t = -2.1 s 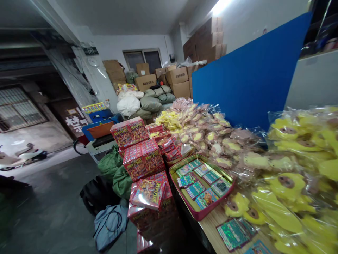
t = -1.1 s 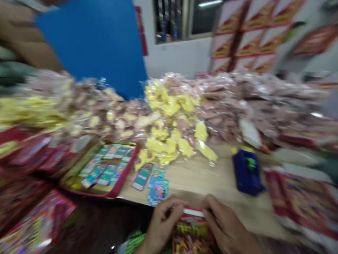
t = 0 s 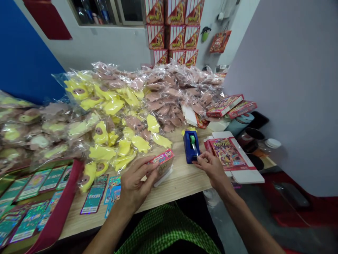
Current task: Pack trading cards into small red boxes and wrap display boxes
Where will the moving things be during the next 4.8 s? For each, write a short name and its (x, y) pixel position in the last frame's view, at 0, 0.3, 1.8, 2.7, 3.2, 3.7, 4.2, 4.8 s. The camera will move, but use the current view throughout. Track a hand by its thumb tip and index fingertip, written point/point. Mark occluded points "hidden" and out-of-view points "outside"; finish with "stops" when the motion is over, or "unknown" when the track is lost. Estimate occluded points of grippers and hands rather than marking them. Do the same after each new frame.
small red box: (163, 165) (163, 162) (167, 161) (169, 174) (170, 171) (157, 163) (158, 163) (167, 171)
left hand: (154, 168)/(158, 164) (155, 170)/(158, 167) (163, 166)/(161, 169) (168, 191)/(168, 169) (169, 192)/(167, 161) (161, 177)/(151, 154) (162, 177)/(146, 150) (172, 170)/(154, 159)
right hand: (195, 156)/(198, 161) (196, 163)/(202, 169) (164, 175)/(166, 175) unknown

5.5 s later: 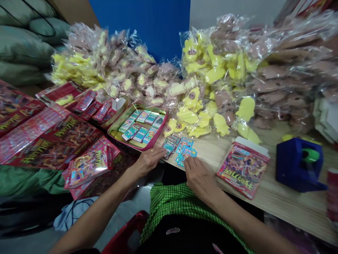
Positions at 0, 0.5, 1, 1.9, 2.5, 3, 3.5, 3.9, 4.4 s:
small red box: (243, 168) (243, 168) (243, 169) (248, 153) (251, 153) (256, 153) (249, 156) (276, 158) (288, 162)
blue trading card: (187, 156) (192, 154) (288, 144) hidden hidden hidden hidden hidden hidden
left hand: (159, 157)/(168, 153) (163, 144)/(166, 142) (250, 149)/(241, 138) (234, 151)/(239, 153) (239, 145)/(243, 147) (251, 152)/(244, 140) (248, 163)/(257, 158) (265, 159)/(277, 159) (276, 166)/(284, 166)
right hand: (191, 169)/(184, 164) (196, 166)/(190, 166) (293, 144)/(279, 143) (285, 162)/(270, 155) (281, 157)/(273, 149) (289, 166)/(282, 159) (288, 172)/(270, 166) (331, 177)/(325, 176) (311, 180)/(308, 191)

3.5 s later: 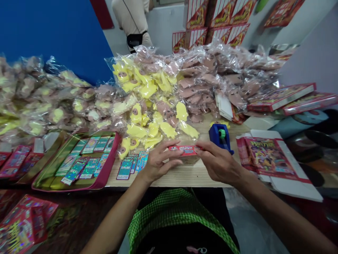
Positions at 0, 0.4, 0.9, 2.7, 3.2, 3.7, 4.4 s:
small red box: (183, 152) (195, 148) (201, 149) (63, 146) outside outside outside
small red box: (268, 158) (268, 158) (268, 158) hidden hidden (194, 171) (195, 154)
left hand: (181, 160)/(184, 154) (190, 152)/(195, 150) (197, 154)/(200, 153) outside outside (196, 198)/(186, 158) (184, 165)/(185, 148)
right hand: (204, 156)/(194, 156) (231, 146)/(229, 146) (225, 152)/(227, 160) unknown

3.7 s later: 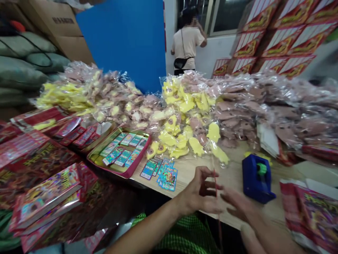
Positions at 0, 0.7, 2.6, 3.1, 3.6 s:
small red box: (217, 198) (221, 179) hidden hidden (287, 227)
bagged brown and cream toy: hidden hidden (147, 92) (139, 94) (213, 172)
left hand: (226, 226)/(215, 180) (217, 186)/(216, 169) (145, 90)/(144, 91) (128, 84)/(133, 88) (212, 175)/(212, 167)

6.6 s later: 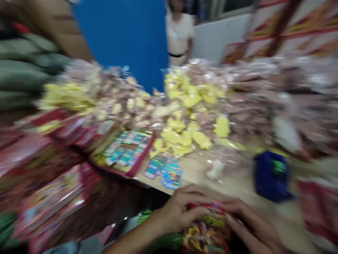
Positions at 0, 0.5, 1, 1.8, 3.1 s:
small red box: (207, 227) (242, 181) (245, 180) (245, 182) (218, 237)
left hand: (213, 213)/(221, 206) (235, 182)/(247, 180) (232, 183)/(245, 181) (237, 191)/(249, 186) outside/(206, 202)
right hand: (229, 220)/(221, 218) (290, 191)/(287, 192) (291, 202)/(295, 216) (249, 187)/(251, 160) (242, 184)/(230, 178)

